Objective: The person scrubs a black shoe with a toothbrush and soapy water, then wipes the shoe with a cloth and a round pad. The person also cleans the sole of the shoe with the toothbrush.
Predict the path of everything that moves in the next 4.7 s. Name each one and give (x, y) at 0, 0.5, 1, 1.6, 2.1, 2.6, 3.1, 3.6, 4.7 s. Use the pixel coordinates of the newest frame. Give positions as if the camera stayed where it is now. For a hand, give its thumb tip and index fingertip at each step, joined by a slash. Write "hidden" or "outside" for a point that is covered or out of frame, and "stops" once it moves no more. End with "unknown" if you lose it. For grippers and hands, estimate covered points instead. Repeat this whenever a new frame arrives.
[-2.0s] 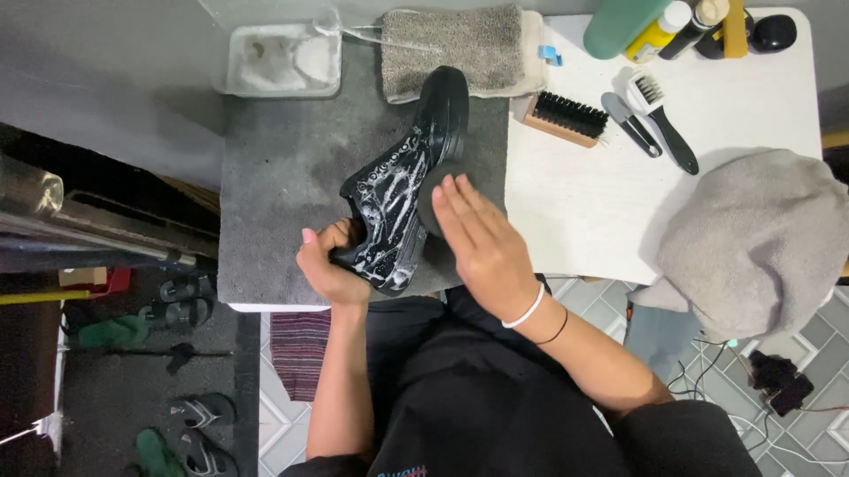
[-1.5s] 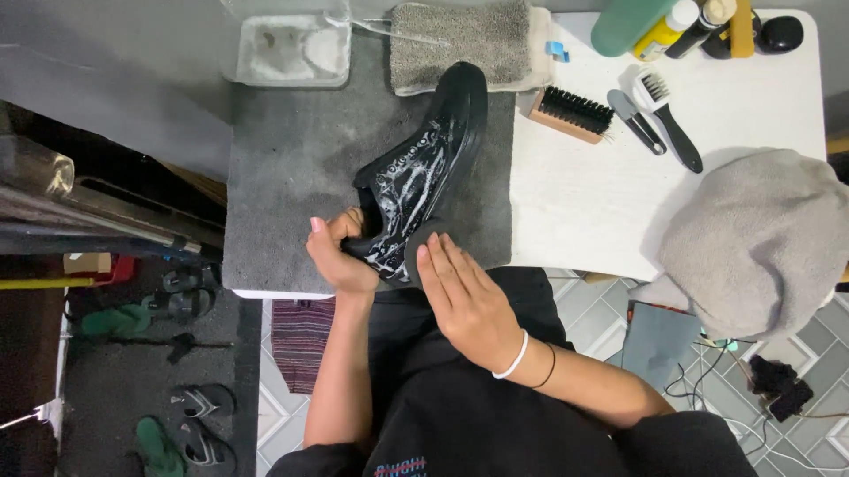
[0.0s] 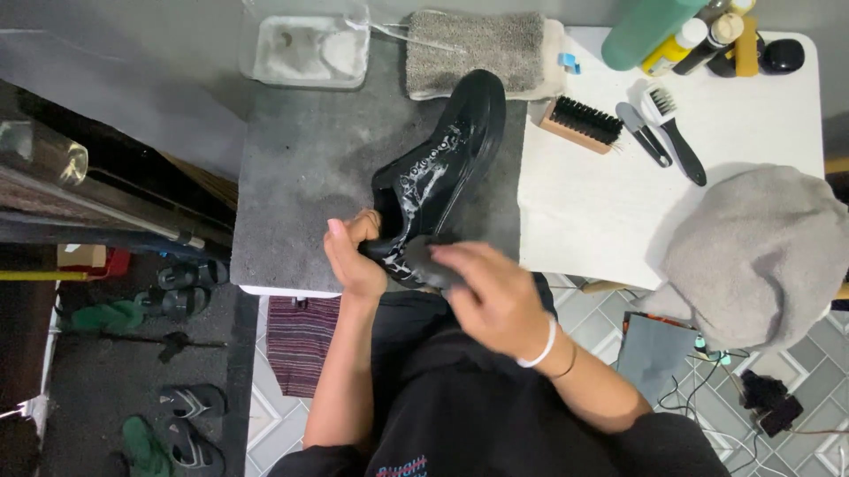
black shoe: (435, 175) (437, 188) (444, 170) (444, 172) (456, 182) stops
round black pad: (432, 262) (455, 144) (423, 251) (412, 275) (454, 321) (437, 319) (426, 316) (446, 292) (493, 230)
left hand: (327, 220)/(361, 260) (339, 225)/(373, 265) (321, 240)/(369, 262) (331, 224)/(377, 262) (370, 227)/(401, 279) (363, 237)/(403, 276) (332, 246)/(377, 262) (335, 244)/(379, 264) (343, 250)/(385, 271)
right hand: (453, 275)/(434, 254) (474, 164)/(452, 143) (430, 277)/(413, 255) (430, 306)/(403, 280) (463, 328)/(446, 312) (438, 334)/(424, 322) (430, 337)/(411, 324) (436, 311)/(425, 305) (487, 253)/(475, 228)

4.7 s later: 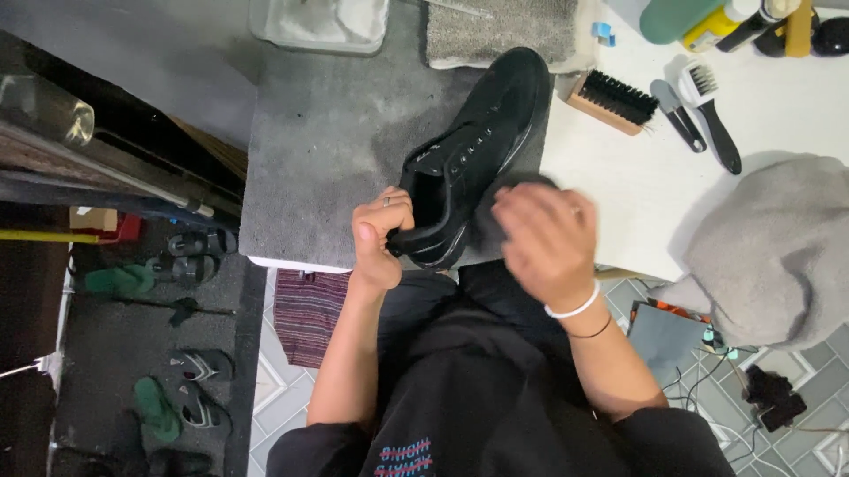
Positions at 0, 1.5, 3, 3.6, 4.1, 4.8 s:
black shoe: (472, 156) (441, 152) (435, 156) (444, 147) stops
round black pad: (515, 212) (508, 197) (503, 110) (418, 254) (503, 116) (434, 251)
left hand: (356, 225)/(398, 248) (323, 191)/(358, 228) (326, 189)/(360, 229) (308, 202)/(360, 230) (313, 194)/(359, 228) (309, 202)/(359, 229)
right hand: (506, 236)/(495, 209) (511, 218)/(485, 203) (535, 133)/(496, 97) (423, 279)/(393, 267) (536, 142)/(496, 107) (430, 275)/(402, 274)

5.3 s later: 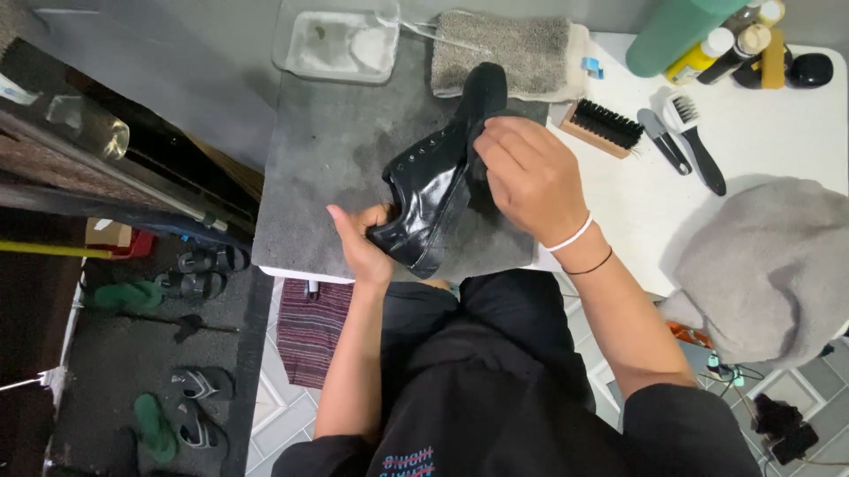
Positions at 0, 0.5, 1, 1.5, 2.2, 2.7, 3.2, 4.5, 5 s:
black shoe: (440, 172) (445, 169) (437, 179) (441, 177) (445, 168) (444, 161) (437, 181) (448, 153) (442, 176)
round black pad: (480, 148) (449, 246) (479, 145) (464, 218) (430, 260) (421, 185) (464, 230) (424, 180) (430, 249)
right hand: (481, 149)/(472, 146) (453, 267)/(431, 265) (467, 175)/(451, 150) (508, 231)/(474, 209) (446, 279)/(408, 269) (424, 221)/(392, 195) (520, 235)/(473, 221) (431, 215)/(399, 189) (465, 250)/(429, 235)

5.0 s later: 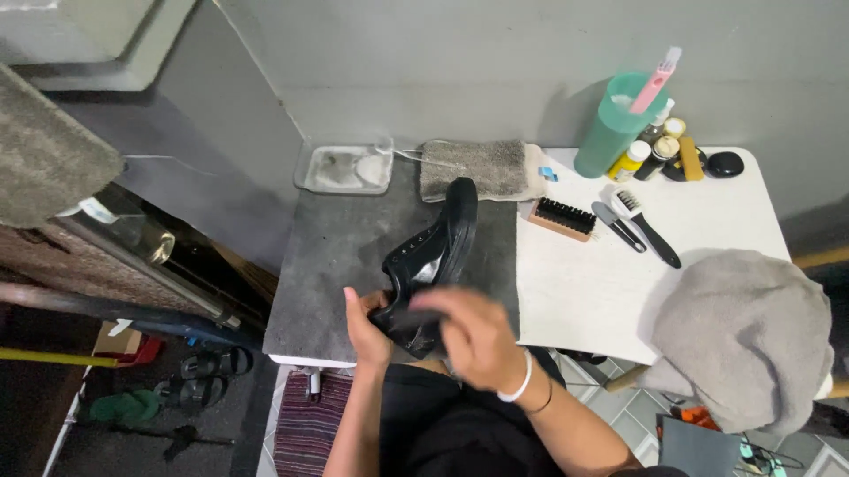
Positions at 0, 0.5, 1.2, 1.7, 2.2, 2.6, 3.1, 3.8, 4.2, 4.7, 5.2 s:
black shoe: (431, 262) (429, 252) (418, 275) (427, 267) (454, 277) (456, 260) (432, 270) (457, 264) (451, 264) (435, 263) (438, 262)
round black pad: (418, 317) (403, 272) (446, 219) (448, 329) (487, 201) (447, 319) (462, 249) (555, 279) (565, 283) (546, 260) (510, 261)
left hand: (348, 289)/(378, 321) (346, 286)/(380, 315) (348, 290)/(374, 319) (347, 292)/(373, 323) (393, 299)/(410, 338) (374, 299)/(405, 333) (361, 299)/(387, 335) (395, 303)/(407, 338) (387, 336)/(401, 339) (373, 334)/(388, 339) (387, 320)/(393, 337)
right hand: (448, 317)/(417, 305) (414, 296)/(380, 283) (444, 249)/(420, 228) (473, 318)/(442, 304) (492, 211)/(469, 193) (474, 339)/(446, 318) (472, 274)/(450, 250) (566, 277)/(573, 247) (612, 285)/(617, 264) (558, 271)/(574, 239) (551, 289)/(546, 267)

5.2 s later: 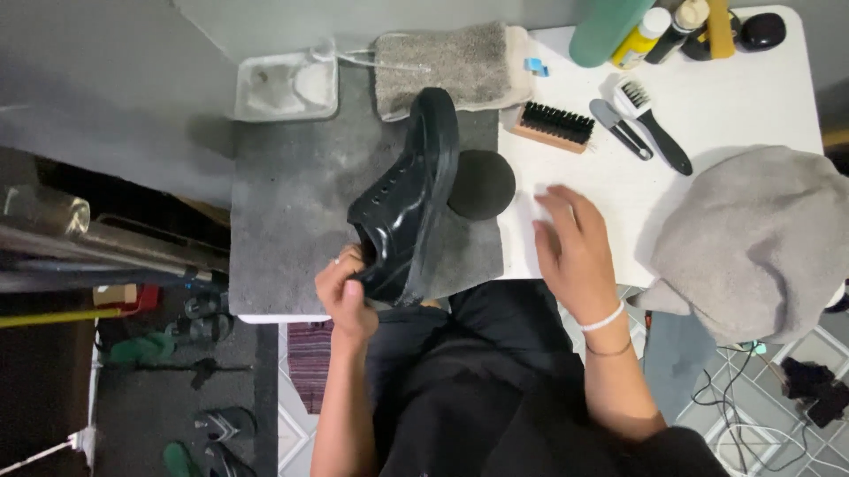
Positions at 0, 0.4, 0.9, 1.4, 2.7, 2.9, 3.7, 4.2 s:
black shoe: (405, 201) (453, 196) (453, 198) (461, 189) (458, 216) (448, 224) (430, 222) (432, 212)
left hand: (350, 281)/(364, 291) (463, 286)/(436, 291) (446, 275)/(437, 270) (444, 263)/(442, 223) (453, 257)/(444, 273) (432, 248)/(405, 286) (406, 243)/(382, 280) (411, 242)/(408, 264)
right hand: (540, 219)/(535, 195) (534, 222)/(522, 197) (439, 82)/(422, 67) (464, 118)/(470, 104) (744, 229)/(739, 216) (732, 226)/(746, 205) (724, 231)/(741, 210) (719, 225)/(737, 203)

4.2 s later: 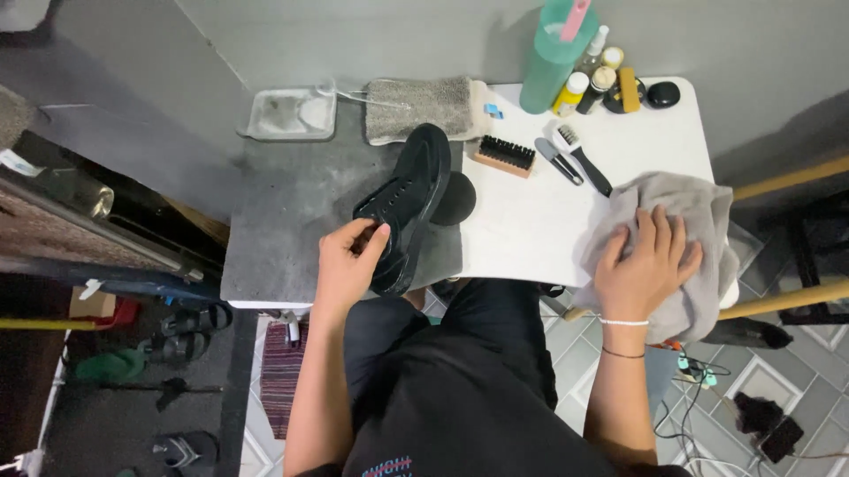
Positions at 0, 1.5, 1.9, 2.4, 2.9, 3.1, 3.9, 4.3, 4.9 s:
black shoe: (403, 205) (358, 199) (359, 201) (358, 196) (363, 253) (378, 287) (354, 231) (357, 204) (349, 190)
left hand: (385, 228)/(381, 247) (298, 220)/(326, 235) (297, 252)/(313, 251) (305, 240)/(310, 260) (314, 307)/(313, 323) (331, 338)/(333, 345) (301, 274)/(298, 295) (304, 240)/(298, 264) (289, 231)/(302, 247)
right hand: (626, 228)/(640, 212) (630, 221)/(630, 208) (626, 221)/(630, 207) (617, 214)/(622, 201) (636, 252)/(648, 238) (642, 283)/(656, 266) (620, 266)/(634, 250) (623, 221)/(622, 210) (618, 198)/(621, 193)

